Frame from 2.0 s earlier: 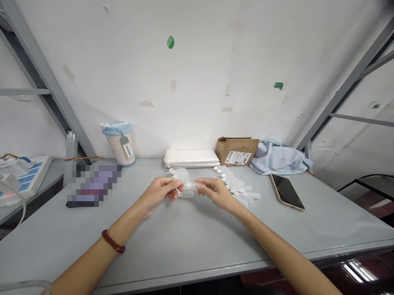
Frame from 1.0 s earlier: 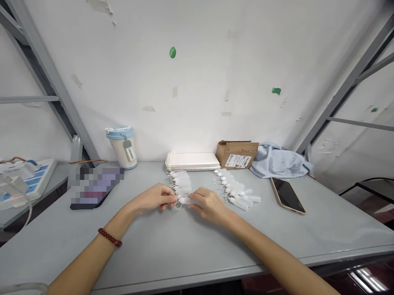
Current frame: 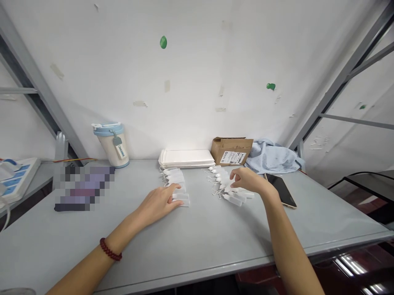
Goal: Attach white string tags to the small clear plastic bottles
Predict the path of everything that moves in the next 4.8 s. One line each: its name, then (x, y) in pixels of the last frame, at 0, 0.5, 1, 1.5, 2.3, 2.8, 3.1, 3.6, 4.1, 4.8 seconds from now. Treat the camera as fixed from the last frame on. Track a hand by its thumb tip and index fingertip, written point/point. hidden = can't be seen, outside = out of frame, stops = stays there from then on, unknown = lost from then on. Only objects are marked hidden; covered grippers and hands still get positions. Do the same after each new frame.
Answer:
small clear bottle with white cap and string: (231, 187) (231, 186) (232, 187) (231, 189) (198, 188) (200, 185) (198, 185) (196, 189) (194, 190) (192, 195)
left hand: (182, 200)/(181, 189) (183, 203)/(181, 192) (183, 202)/(181, 191) (183, 202)/(181, 192) (183, 192)/(185, 196) (183, 191)/(183, 197) (184, 191)/(182, 196) (184, 189)/(181, 198) (184, 189)/(181, 198) (184, 193)/(180, 204)
right hand: (233, 186)/(232, 182) (237, 187)/(228, 185) (232, 189)/(226, 189) (231, 195)/(224, 191) (194, 190)/(192, 185) (197, 187)/(194, 182) (197, 186)/(193, 182) (193, 190)/(190, 186) (192, 191)/(190, 188) (192, 196)/(188, 195)

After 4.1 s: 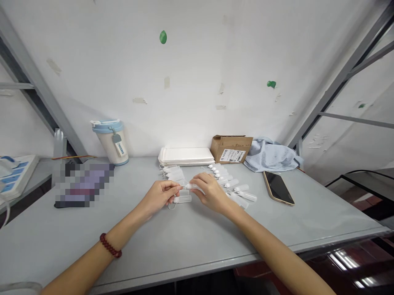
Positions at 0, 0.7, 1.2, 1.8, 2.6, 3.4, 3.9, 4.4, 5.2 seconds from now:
small clear bottle with white cap and string: (194, 187) (192, 192) (192, 193) (192, 191) (185, 190) (180, 185) stops
left hand: (184, 186)/(181, 195) (184, 190)/(179, 201) (184, 192)/(179, 203) (181, 183)/(181, 196) (181, 187)/(181, 192) (171, 180)/(169, 185) (168, 180)/(168, 184) (176, 184)/(179, 176) (176, 182)/(179, 177)
right hand: (192, 189)/(189, 185) (191, 193)/(187, 192) (191, 194)/(187, 193) (190, 191)/(188, 190) (189, 187)/(188, 195) (192, 189)/(190, 180) (192, 190)/(189, 181) (193, 187)/(189, 180) (229, 170)/(224, 172)

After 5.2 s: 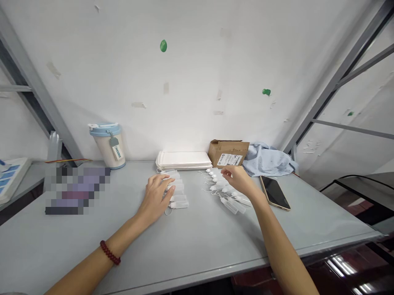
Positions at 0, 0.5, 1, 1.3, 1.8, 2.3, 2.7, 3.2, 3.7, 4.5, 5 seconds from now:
small clear bottle with white cap and string: (222, 188) (220, 188) (200, 188) (192, 193) (193, 192) (193, 192) (193, 192) (193, 191) (192, 195) (191, 199) (189, 196)
left hand: (173, 187)/(176, 182) (174, 187)/(176, 182) (175, 189)/(179, 184) (178, 193)/(183, 196) (179, 190)/(182, 190) (179, 190)/(180, 191) (179, 190)/(180, 191) (179, 190)/(179, 191) (179, 193)/(178, 186) (179, 198)/(178, 186) (171, 182)/(171, 185)
right hand: (226, 175)/(221, 177) (222, 191)/(212, 189) (200, 191)/(195, 188) (193, 197)/(186, 192) (194, 196)/(187, 191) (192, 195)/(188, 191) (192, 196)/(187, 191) (193, 195)/(188, 191) (192, 198)/(187, 194) (193, 202)/(185, 198) (188, 199)/(183, 195)

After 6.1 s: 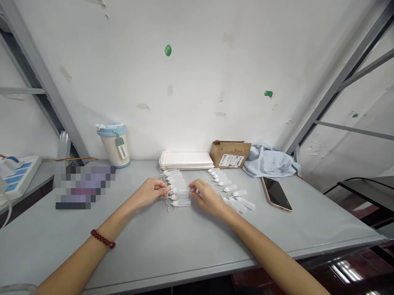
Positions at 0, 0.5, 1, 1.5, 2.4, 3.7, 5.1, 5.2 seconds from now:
small clear bottle with white cap and string: (231, 188) (231, 188) (231, 188) (231, 188) (196, 192) (194, 188) (191, 193) (192, 193)
left hand: (173, 189)/(167, 195) (169, 184)/(166, 191) (167, 184)/(171, 180) (171, 187)/(175, 183) (180, 186)/(183, 190) (179, 186)/(179, 185) (181, 190)/(178, 186) (181, 191)/(179, 184)
right hand: (193, 192)/(189, 190) (198, 189)/(192, 191) (233, 179)/(226, 180) (237, 188)/(227, 188) (193, 195)/(188, 194) (191, 193)/(186, 187) (188, 196)/(184, 193) (188, 196)/(183, 194)

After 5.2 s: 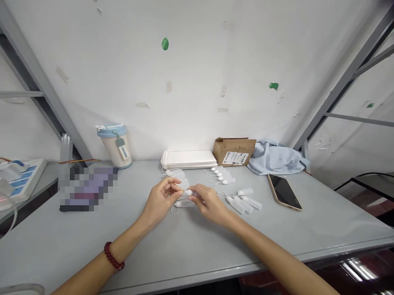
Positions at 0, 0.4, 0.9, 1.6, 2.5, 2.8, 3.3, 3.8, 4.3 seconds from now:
small clear bottle with white cap and string: (195, 193) (197, 191) (193, 197) (198, 190) (184, 198) stops
left hand: (184, 191)/(181, 184) (180, 187)/(182, 186) (183, 194)/(183, 201) (176, 180)/(178, 188) (173, 198)/(166, 206) (174, 197)/(166, 205) (175, 188)/(174, 193) (176, 189)/(175, 195) (177, 190)/(177, 196)
right hand: (191, 196)/(186, 194) (192, 193)/(188, 190) (191, 199)/(185, 196) (193, 190)/(189, 191) (192, 200)/(192, 198) (192, 201)/(193, 198) (211, 179)/(211, 181) (234, 177)/(228, 177) (234, 184)/(229, 179)

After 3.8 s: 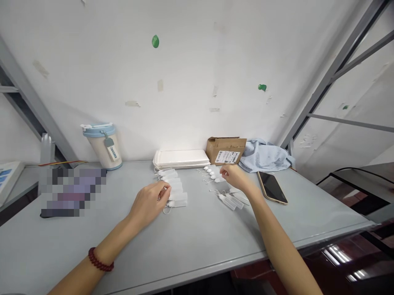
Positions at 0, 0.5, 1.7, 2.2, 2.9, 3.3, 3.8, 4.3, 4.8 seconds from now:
small clear bottle with white cap and string: (222, 179) (222, 179) (218, 184) (206, 182) (194, 189) (192, 193) stops
left hand: (168, 189)/(168, 195) (169, 190)/(170, 196) (170, 191)/(170, 196) (171, 191)/(170, 196) (171, 184)/(173, 181) (173, 186)/(174, 191) (178, 190)/(177, 199) stops
right hand: (226, 175)/(221, 175) (226, 182)/(222, 178) (218, 188)/(216, 185) (204, 184)/(205, 182) (193, 191)/(194, 195) (191, 195)/(192, 199) stops

